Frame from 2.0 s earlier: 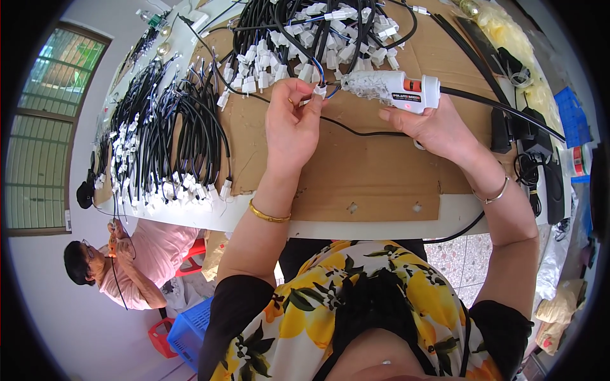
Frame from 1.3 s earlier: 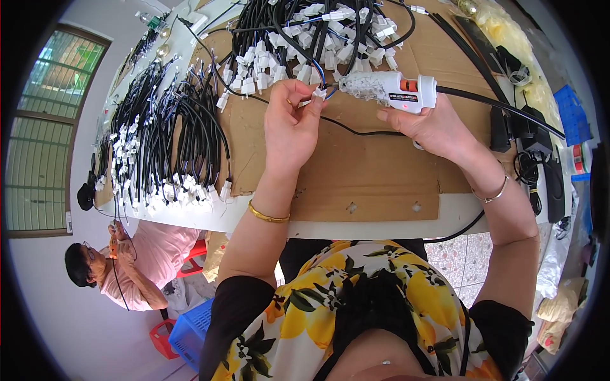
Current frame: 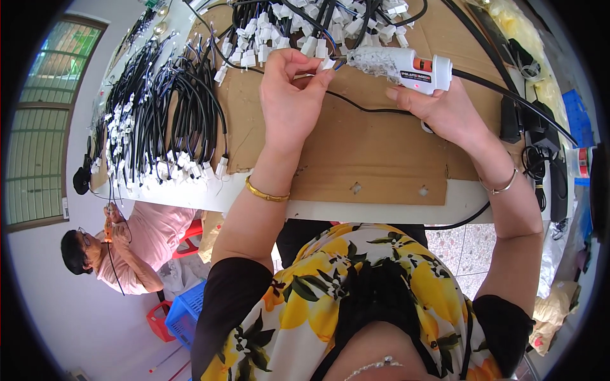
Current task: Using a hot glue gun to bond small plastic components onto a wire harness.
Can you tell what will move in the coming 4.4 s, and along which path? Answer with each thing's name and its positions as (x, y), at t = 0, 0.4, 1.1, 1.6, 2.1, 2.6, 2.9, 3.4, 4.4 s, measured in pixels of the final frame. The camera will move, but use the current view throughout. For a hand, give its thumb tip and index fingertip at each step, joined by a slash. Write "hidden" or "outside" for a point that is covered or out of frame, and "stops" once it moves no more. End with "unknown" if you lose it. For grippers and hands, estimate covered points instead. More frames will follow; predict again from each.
black cable with white connector: (307, 18) (308, 19) (314, 22) (322, 25) (318, 21) (311, 18) (311, 16) (315, 17) (308, 13)

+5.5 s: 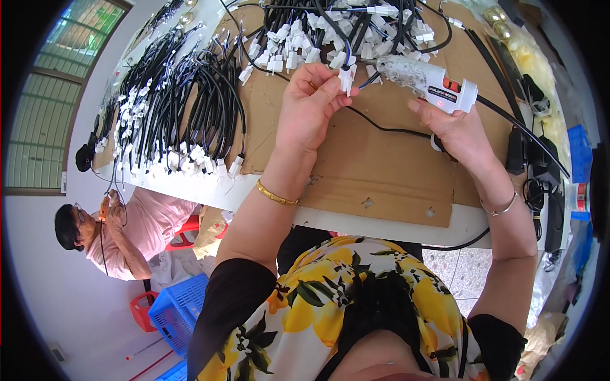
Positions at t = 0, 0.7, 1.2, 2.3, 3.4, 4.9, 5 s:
white hot glue gun: (431, 84) (422, 80) (419, 80) (413, 86) (420, 78) (472, 52) (461, 48)
black cable with white connector: (332, 24) (331, 22) (326, 24) (331, 26) (331, 25) (307, 6) (296, 15)
left hand: (336, 79)/(332, 75) (329, 79)/(327, 71) (338, 81)/(334, 74) (346, 86)/(339, 71) (343, 84)/(337, 65) outside outside
right hand: (412, 108)/(418, 100) (404, 105)/(411, 100) (402, 102)/(409, 102) (399, 107)/(403, 104) (405, 101)/(410, 100) (454, 76)/(445, 74) (443, 76)/(434, 73)

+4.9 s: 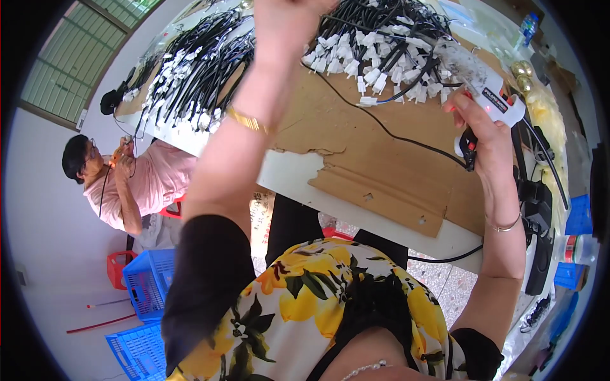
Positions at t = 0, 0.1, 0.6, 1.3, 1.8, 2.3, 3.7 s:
white hot glue gun: (479, 84) (471, 80) (457, 87) (440, 105) (438, 102) (456, 104) (450, 100)
black cable with white connector: (357, 24) (347, 29) (305, 54) (247, 98) (250, 95) (253, 95) (252, 87)
left hand: (330, 4)/outside outside unknown
right hand: (461, 101)/(455, 99) (452, 99)/(446, 98) (443, 103)/(438, 103) (429, 119)/(427, 118) (428, 117)/(427, 119) (448, 118)/(445, 115) (447, 114)/(444, 121)

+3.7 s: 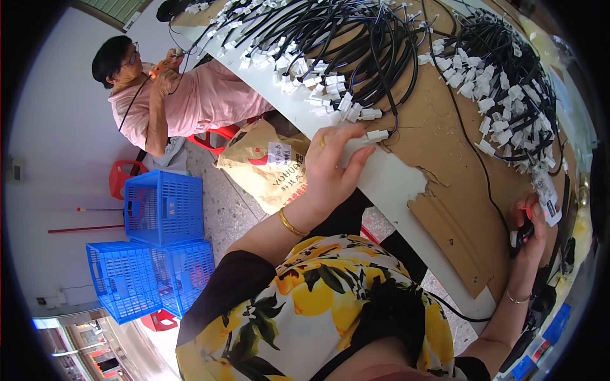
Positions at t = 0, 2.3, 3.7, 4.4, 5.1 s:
white hot glue gun: (544, 195) (571, 199) (563, 208) (546, 200) (534, 193)
pair of black cables with white connectors: hidden (538, 138) (513, 105) (531, 109) (532, 119)
left hand: (365, 147)/(362, 131) (531, 125)/(524, 130) (496, 138)/(498, 121) (503, 142)/(505, 125) (497, 145)/(500, 130)
right hand: (538, 207)/(529, 206) (564, 195)/(554, 189) (552, 217)/(540, 207) (529, 206)/(530, 197) (518, 203)/(519, 195)

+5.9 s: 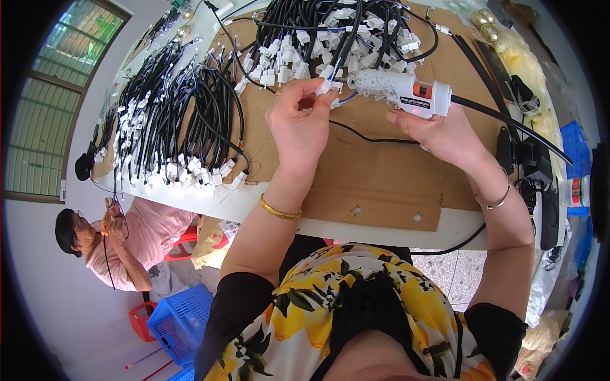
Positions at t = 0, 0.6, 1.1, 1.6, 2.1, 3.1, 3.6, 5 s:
white hot glue gun: (403, 91) (403, 93) (400, 93) (404, 87) (408, 82) (411, 81) (413, 77) (409, 84)
right hand: (392, 116)/(394, 107) (392, 117)/(397, 106) (390, 118)/(399, 109) (392, 113)/(399, 104) (394, 108)/(401, 100) (395, 107)/(402, 100) (396, 103)/(406, 105) (396, 109)/(403, 108)

